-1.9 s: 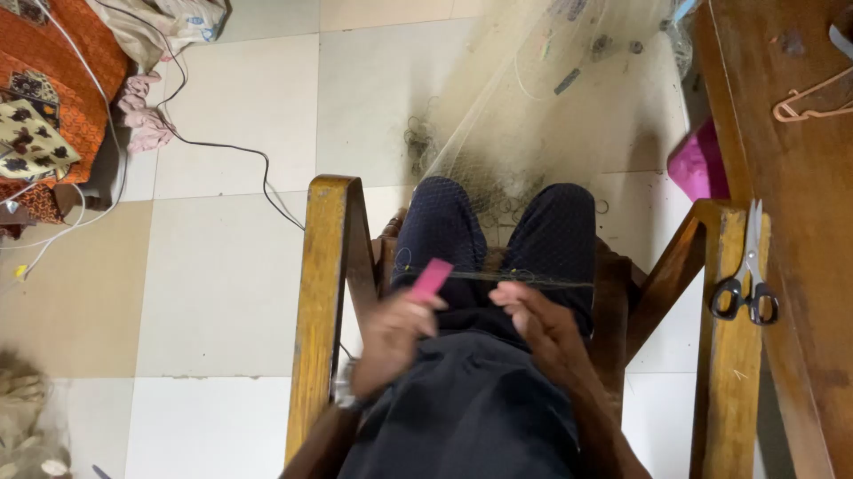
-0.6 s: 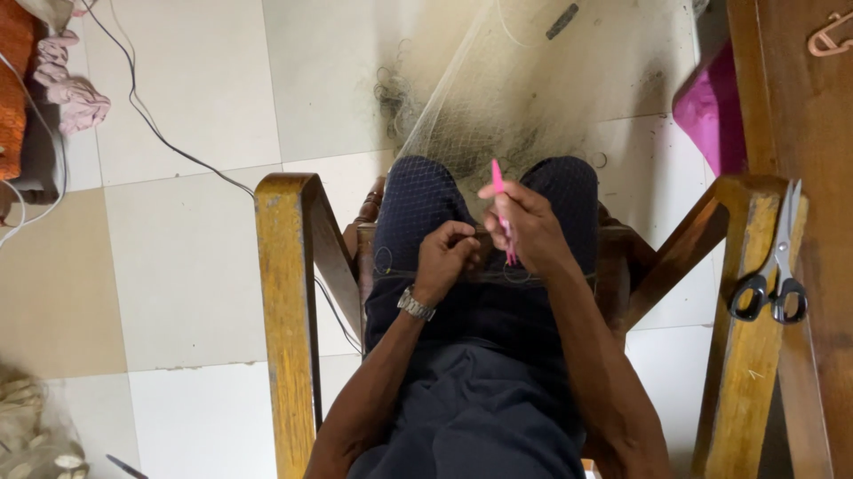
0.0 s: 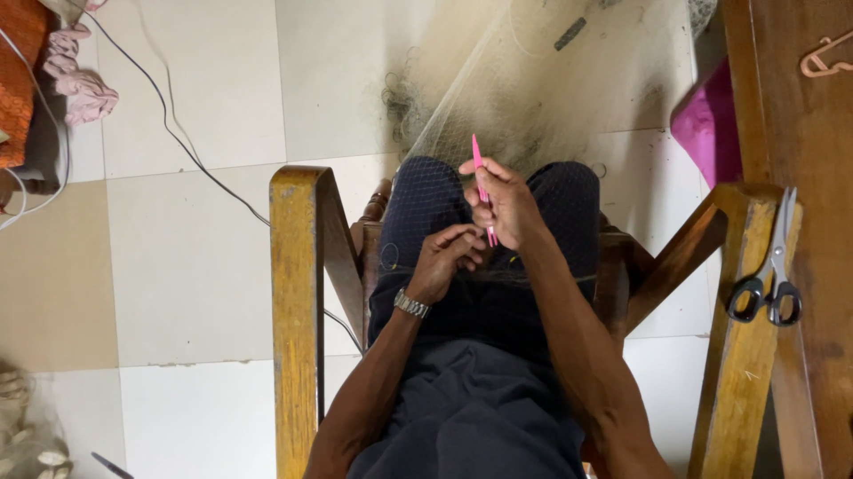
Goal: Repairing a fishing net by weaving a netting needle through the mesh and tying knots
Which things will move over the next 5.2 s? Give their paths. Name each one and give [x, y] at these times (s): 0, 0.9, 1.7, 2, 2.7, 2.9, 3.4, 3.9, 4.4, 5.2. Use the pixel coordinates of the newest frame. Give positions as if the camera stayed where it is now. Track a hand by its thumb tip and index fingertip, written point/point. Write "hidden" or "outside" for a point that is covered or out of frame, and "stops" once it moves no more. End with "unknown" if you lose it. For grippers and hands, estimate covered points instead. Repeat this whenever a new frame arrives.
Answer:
pink netting needle: [484, 192] [493, 179] [522, 208] [521, 210] [519, 261] [519, 257] [486, 258] [402, 283] [398, 269] [392, 269]
left hand: [473, 236]/[481, 231] [474, 244]/[476, 245] [470, 237]/[471, 242] [469, 237]/[470, 241] [465, 235]/[466, 240] [464, 236]/[466, 240] [468, 254]/[470, 246] [475, 250]/[477, 248] [413, 254]/[437, 254] [470, 252]/[475, 250]
right hand: [478, 170]/[462, 166] [489, 159]/[478, 150] [520, 214]/[510, 203] [520, 218]/[512, 212] [520, 264]/[518, 264] [517, 258]/[517, 258] [461, 257]/[457, 245] [384, 291]/[374, 288] [385, 273]/[373, 273] [383, 270]/[367, 265]

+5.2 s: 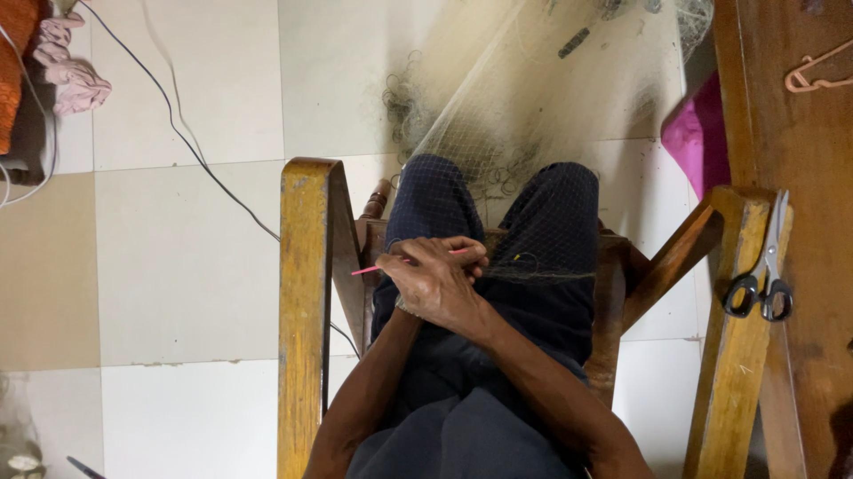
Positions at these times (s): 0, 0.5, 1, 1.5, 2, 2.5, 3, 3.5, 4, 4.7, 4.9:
pink netting needle: [408, 262] [415, 233] [410, 239] [409, 236] [533, 221] [513, 277] [510, 273] [489, 245] [489, 238] [388, 268] [389, 263]
left hand: [477, 250]/[482, 248] [411, 238]/[408, 240] [439, 240]/[440, 242] [477, 246]/[478, 248] [481, 262]/[484, 261] [481, 258]/[484, 261] [483, 259]/[485, 261] [492, 257]/[494, 256] [493, 264]/[493, 265] [423, 259]/[427, 257] [456, 245]/[459, 248]
right hand: [398, 263]/[383, 257] [397, 242]/[381, 231] [395, 252]/[381, 239] [397, 248]/[375, 238] [520, 221]/[517, 211] [522, 283]/[516, 275] [519, 279]/[513, 272] [500, 257]/[493, 233] [484, 223]/[486, 220] [399, 267]/[411, 250] [389, 265]/[426, 256]

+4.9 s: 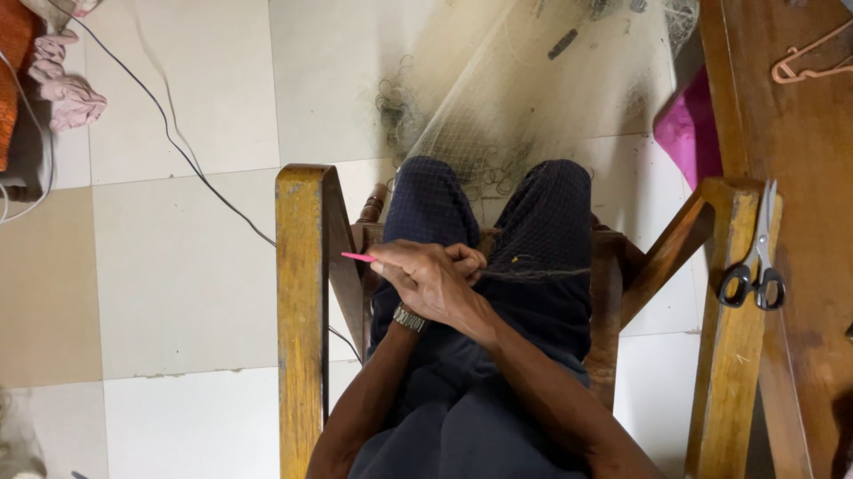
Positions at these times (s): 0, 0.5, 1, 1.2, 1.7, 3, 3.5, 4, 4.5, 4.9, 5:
pink netting needle: [382, 261] [386, 238] [390, 243] [483, 222] [523, 263] [410, 279] [392, 280] [403, 270] [401, 264] stops
left hand: [449, 240]/[452, 244] [425, 248]/[439, 260] [467, 258]/[470, 254] [469, 253]/[473, 256] [477, 255]/[481, 263] [467, 275]/[478, 273] [472, 263]/[474, 252] [413, 262]/[415, 246] [421, 253]/[448, 231] [434, 248]/[473, 248] [434, 246]/[470, 245]
right hand: [382, 263]/[419, 252] [394, 243]/[396, 234] [395, 256]/[391, 247] [474, 230]/[461, 224] [524, 262]/[513, 258] [411, 284]/[393, 284] [386, 276]/[378, 267] [395, 276]/[373, 273] [395, 268]/[376, 263] [383, 272]/[367, 266] [383, 272]/[368, 267]

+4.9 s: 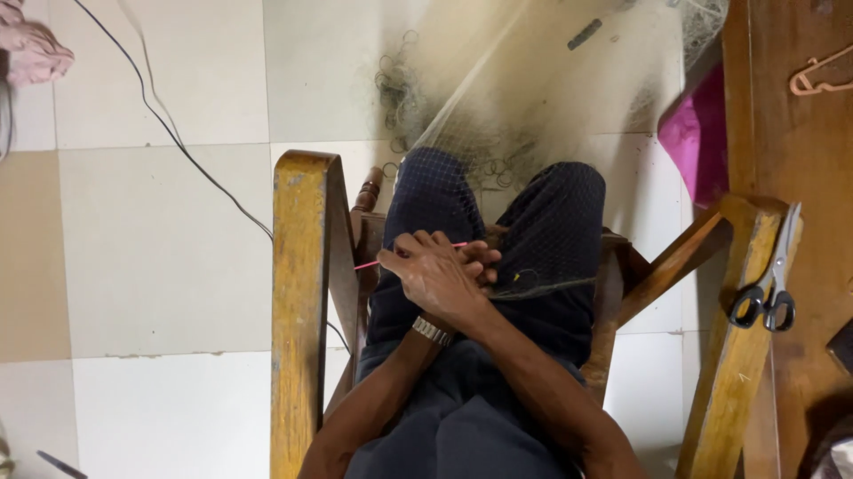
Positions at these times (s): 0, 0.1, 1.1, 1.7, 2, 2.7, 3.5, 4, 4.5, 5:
pink netting needle: [411, 255] [410, 256] [501, 270] [524, 272] [532, 269] [526, 266] [568, 195] [574, 233] [542, 240] [510, 251]
left hand: [440, 239]/[481, 242] [440, 237]/[480, 239] [483, 252]/[475, 257] [490, 250]/[487, 257] [492, 251]/[489, 259] [490, 248]/[485, 258] [493, 257]/[489, 258] [479, 264]/[489, 246] [481, 265]/[488, 247] [486, 274]/[488, 250]
right hand: [397, 267]/[379, 260] [397, 267]/[380, 261] [482, 268]/[468, 256] [527, 281]/[522, 276] [535, 276]/[534, 277] [523, 270]/[535, 277] [565, 190]/[551, 158] [574, 240]/[562, 229] [552, 242]/[546, 246] [516, 246]/[514, 246]

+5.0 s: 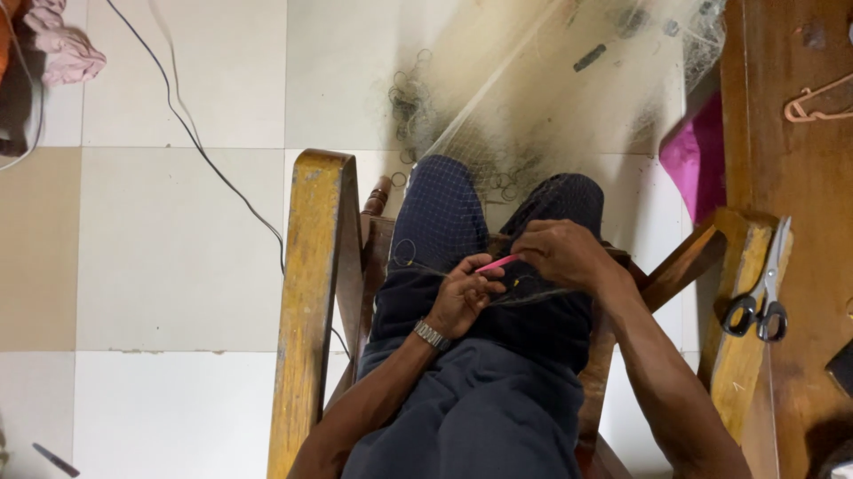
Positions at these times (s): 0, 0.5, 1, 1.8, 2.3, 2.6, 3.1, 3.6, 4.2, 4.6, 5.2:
pink netting needle: [509, 259] [470, 268] [333, 353] [331, 334] [327, 333] [326, 332] [330, 329] [335, 323] [539, 272] [538, 288] [519, 279]
left hand: [485, 283]/[488, 260] [487, 288]/[488, 268] [487, 283]/[489, 265] [501, 282]/[502, 275] [503, 282]/[502, 275] [501, 278]/[502, 274] [497, 278]/[497, 275] [499, 282]/[500, 281] stops
right hand: [515, 255]/[514, 255] [468, 276]/[463, 270] [341, 346]/[327, 342] [336, 333]/[334, 331] [333, 329]/[330, 328] [331, 329]/[328, 327] [350, 333]/[330, 335] [359, 309]/[326, 310] [552, 273]/[537, 267] [551, 294]/[540, 288] [530, 284]/[517, 278]

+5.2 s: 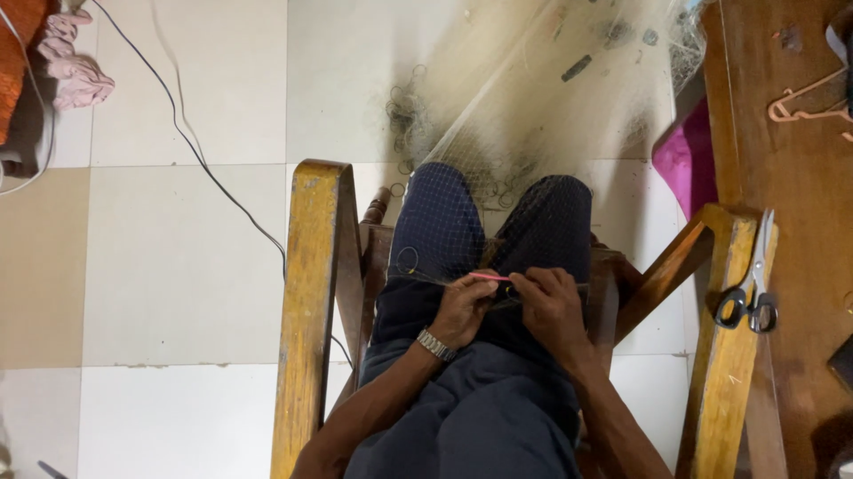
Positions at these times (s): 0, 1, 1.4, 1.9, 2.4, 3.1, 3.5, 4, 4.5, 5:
pink netting needle: [513, 279] [471, 251] [515, 254] [536, 230] [544, 240] [541, 241] [531, 239] [517, 265] [506, 298] [420, 393]
right hand: [524, 284]/[511, 278] [467, 248]/[462, 246] [518, 255]/[512, 253] [529, 232]/[525, 227] [526, 247]/[518, 251] [526, 250]/[520, 253] [517, 254]/[516, 256] [507, 288]/[503, 283] [492, 309]/[489, 306] [429, 377]/[410, 380]

